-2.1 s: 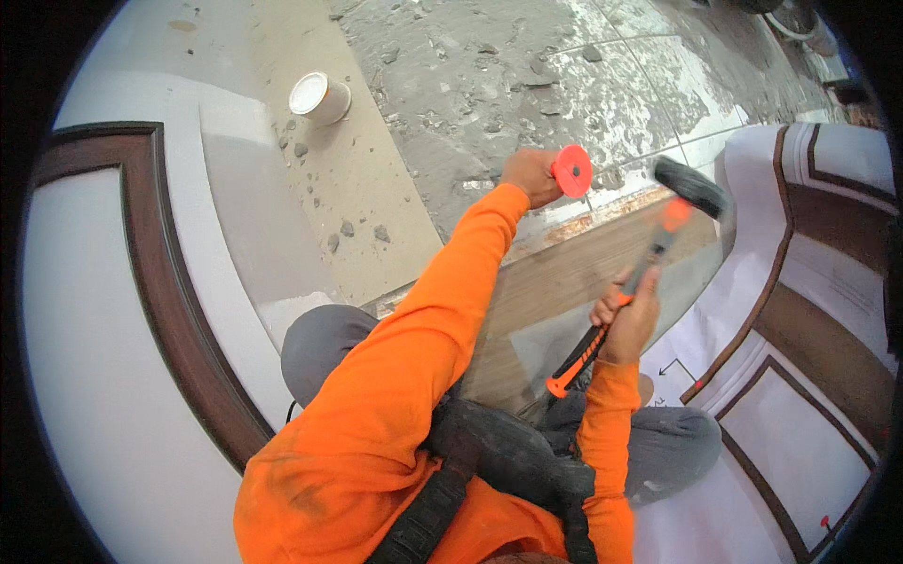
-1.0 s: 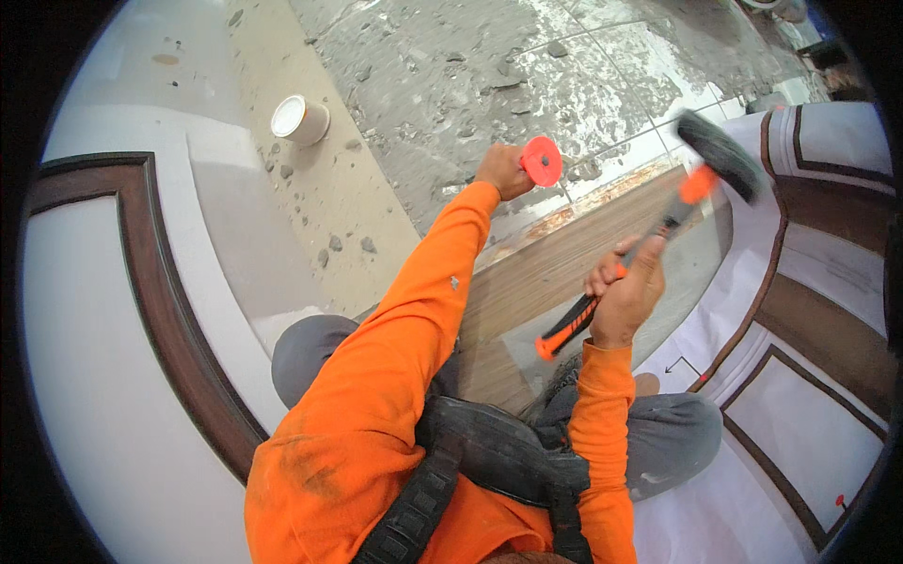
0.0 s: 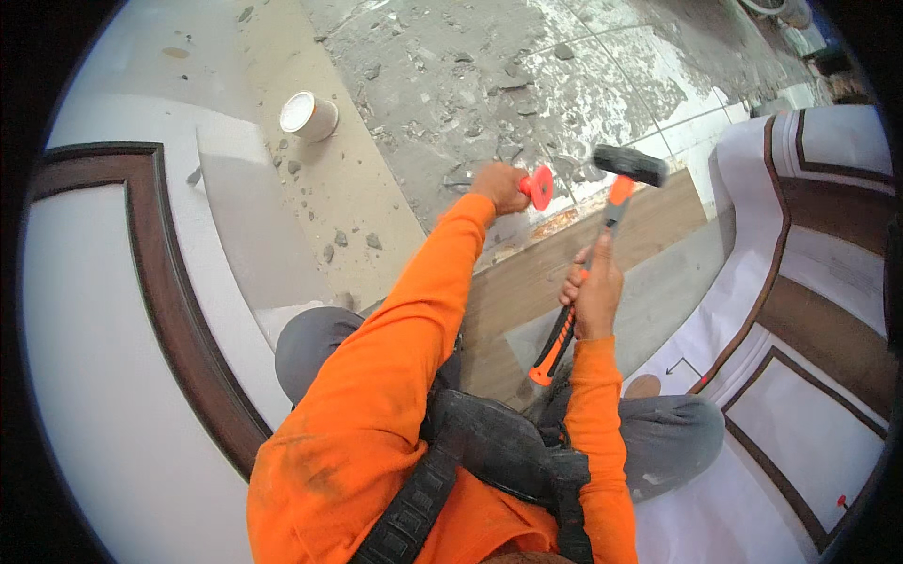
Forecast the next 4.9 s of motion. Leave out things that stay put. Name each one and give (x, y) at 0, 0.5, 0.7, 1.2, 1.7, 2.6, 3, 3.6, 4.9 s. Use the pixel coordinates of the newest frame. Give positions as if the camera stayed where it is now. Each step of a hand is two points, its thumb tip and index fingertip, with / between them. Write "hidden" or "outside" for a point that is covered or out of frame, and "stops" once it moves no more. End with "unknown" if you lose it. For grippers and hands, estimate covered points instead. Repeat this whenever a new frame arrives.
chisel with red hand guard: (531, 186) (544, 176) (541, 177) (540, 166) (527, 161) (517, 149) (510, 138) (518, 139) (505, 145)
orange and black sledge hammer: (601, 243) (612, 249) (600, 244) (588, 241) (592, 233) (552, 221) (626, 189) (547, 209) (629, 181)
left hand: (528, 196)/(519, 189) (544, 186)/(536, 179) (543, 184)/(533, 176) (542, 173)/(532, 168) (535, 168)/(527, 160) (531, 154)/(519, 151) (519, 140)/(511, 137) (529, 144)/(521, 140) (512, 150)/(504, 144)
right hand: (610, 238)/(582, 261) (619, 248)/(591, 267) (605, 244)/(579, 266) (593, 241)/(568, 265) (597, 239)/(569, 261) (563, 223)/(544, 252) (617, 198)/(586, 214) (537, 208)/(539, 237) (621, 189)/(584, 218)

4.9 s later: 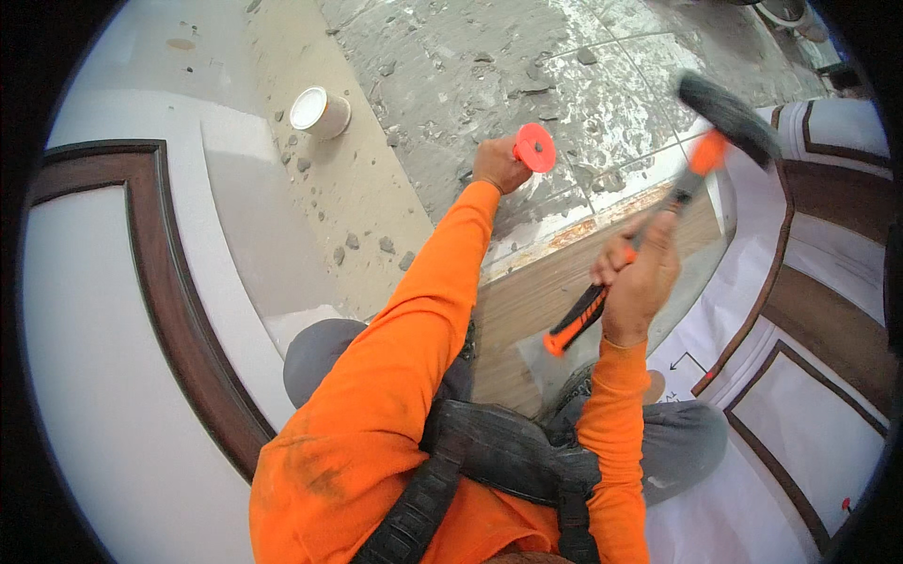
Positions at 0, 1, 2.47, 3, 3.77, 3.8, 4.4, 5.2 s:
chisel with red hand guard: (528, 149) (517, 147) (489, 161) (597, 202) (578, 211) (575, 210) (576, 204) (577, 223)
orange and black sledge hammer: (669, 209) (699, 222) (575, 232) (745, 309) (620, 309) (634, 308) (674, 309) (679, 312)
left hand: (535, 155)/(527, 148) (530, 152)/(520, 147) (497, 167)/(488, 159) (599, 208)/(590, 198) (586, 218)/(577, 208) (585, 218)/(575, 208) (583, 212)/(572, 201) (583, 230)/(572, 220)
right hand: (662, 216)/(622, 241) (703, 229)/(655, 238) (583, 230)/(561, 258) (742, 299)/(719, 312) (638, 311)/(607, 326) (648, 312)/(614, 326) (686, 316)/(645, 319) (696, 313)/(655, 319)

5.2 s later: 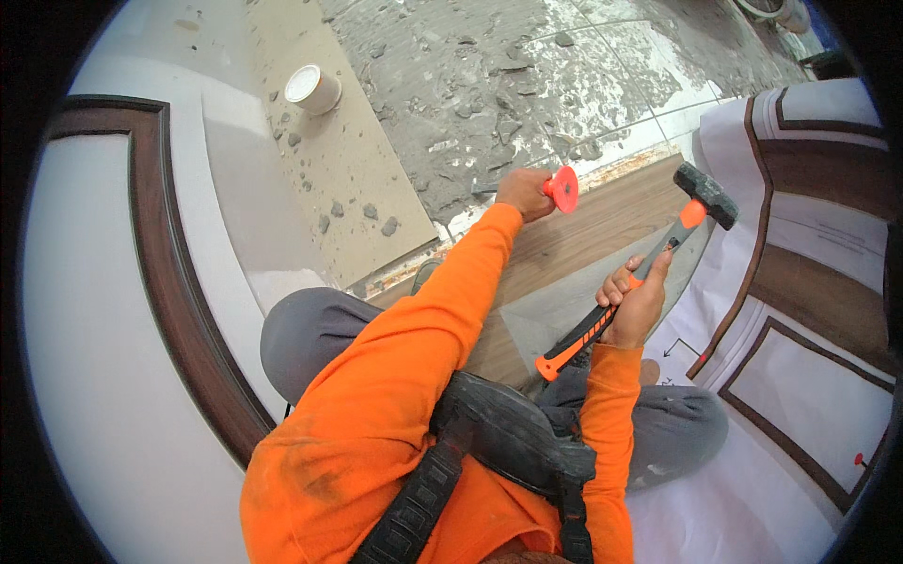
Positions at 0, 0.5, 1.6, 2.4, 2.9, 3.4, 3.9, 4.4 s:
chisel with red hand guard: (555, 189) (546, 171) (538, 200) (536, 173) (533, 176) (525, 167) (514, 151) (509, 151)
orange and black sledge hammer: (657, 255) (634, 222) (642, 247) (631, 255) (638, 258) (642, 235) (626, 195) (635, 209)
left hand: (560, 195)/(550, 187) (554, 174)/(541, 170) (534, 207)/(525, 199) (541, 176)/(532, 170) (539, 180)/(531, 172) (532, 172)/(523, 164) (523, 156)/(513, 151) (518, 155)/(506, 153)
right hand: (675, 256)/(633, 265) (644, 227)/(609, 247) (657, 241)/(616, 258) (633, 258)/(591, 261) (627, 256)/(592, 261) (655, 236)/(614, 251) (638, 202)/(595, 219) (646, 211)/(603, 225)

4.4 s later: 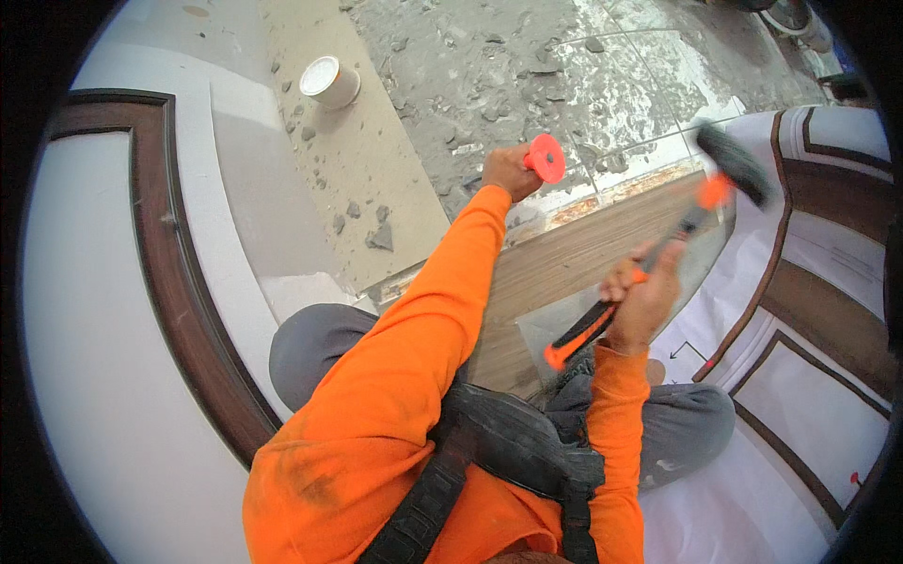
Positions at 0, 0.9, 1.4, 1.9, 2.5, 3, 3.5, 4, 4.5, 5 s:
chisel with red hand guard: (538, 159) (534, 167) (514, 149) (505, 150) (506, 155) (501, 157) (503, 27) (553, 223) (555, 198) (546, 190)
orange and black sledge hammer: (673, 241) (602, 234) (584, 237) (571, 230) (621, 228) (572, 246) (744, 347) (708, 309) (614, 282) (617, 275)
left hand: (547, 164)/(534, 161) (542, 171)/(530, 166) (530, 152)/(520, 149) (521, 155)/(515, 139) (520, 159)/(511, 154) (513, 160)/(502, 152) (526, 34)/(513, 30) (555, 229)/(545, 221) (559, 204)/(550, 197) (556, 195)/(545, 190)
right hand: (684, 246)/(640, 253) (613, 240)/(582, 265) (593, 240)/(562, 267) (575, 230)/(554, 262) (626, 234)/(590, 257) (570, 241)/(548, 272) (733, 338)/(716, 356) (697, 301)/(679, 322) (630, 282)/(594, 304) (635, 276)/(594, 296)

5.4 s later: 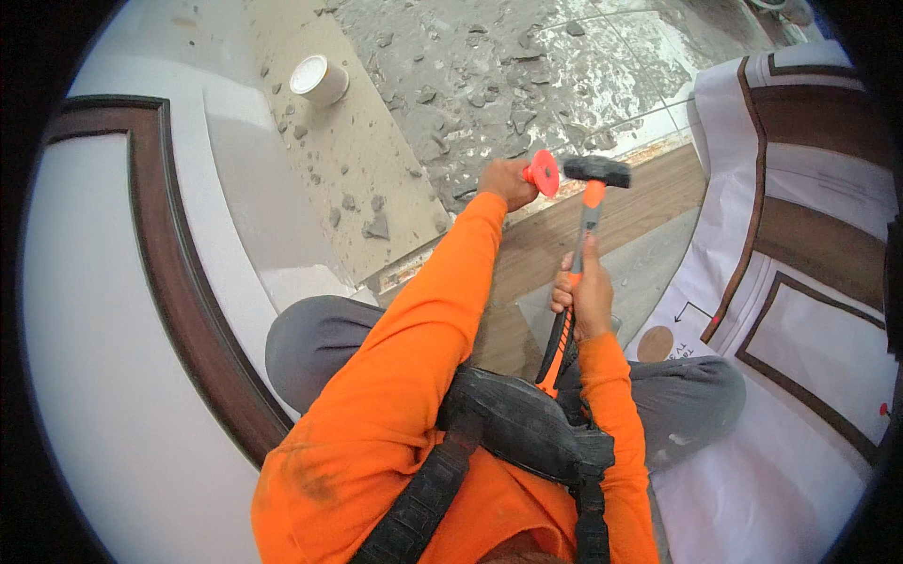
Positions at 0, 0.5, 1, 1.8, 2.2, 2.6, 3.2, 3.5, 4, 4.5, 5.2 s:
chisel with red hand guard: (536, 173) (571, 185) (531, 164) (521, 162) (524, 138) (529, 147) (520, 148) (566, 150) (573, 145) (533, 125) (543, 121)
orange and black sledge hammer: (583, 243) (628, 255) (596, 235) (573, 232) (627, 245) (619, 250) stops
left hand: (541, 179)/(530, 175) (574, 195)/(563, 188) (539, 169)/(525, 168) (530, 164)/(520, 162) (525, 146)/(509, 140) (524, 147)/(512, 142) (525, 149)/(509, 145) (579, 153)/(564, 149) (585, 151)/(577, 145) (533, 127)/(527, 120) (545, 122)/(536, 108)
right hand: (598, 237)/(567, 266) (649, 248)/(612, 267) (612, 233)/(581, 259) (593, 223)/(564, 256) (649, 240)/(608, 256) (609, 242)/(599, 264) (608, 247)/(608, 269) stops

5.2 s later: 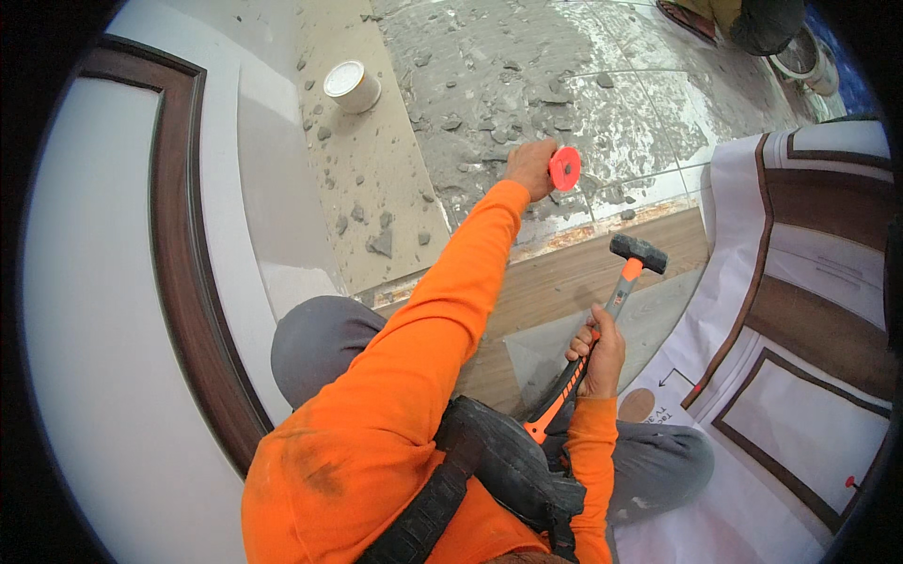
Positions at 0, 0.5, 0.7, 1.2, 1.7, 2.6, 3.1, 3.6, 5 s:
chisel with red hand guard: (559, 168) (555, 142) (551, 142) (551, 149) (528, 149) (543, 160) (546, 155) (542, 149) (530, 162)
orange and black sledge hammer: (611, 310) (634, 211) (587, 208) (590, 215) (562, 203) (566, 218) (616, 214) (649, 217) (592, 214)
left hand: (561, 170)/(555, 155) (564, 152)/(553, 144) (562, 149)/(553, 143) (559, 154)/(549, 150) (532, 160)/(522, 156) (554, 167)/(546, 160) (553, 161)/(544, 155) (551, 154)/(544, 148) (533, 166)/(522, 161)
right hand: (602, 305)/(595, 323) (640, 210)/(610, 234) (599, 203)/(574, 231) (603, 207)/(575, 233) (573, 198)/(552, 227) (584, 216)/(555, 242) (619, 211)/(585, 226) (626, 202)/(602, 213) (606, 208)/(576, 231)

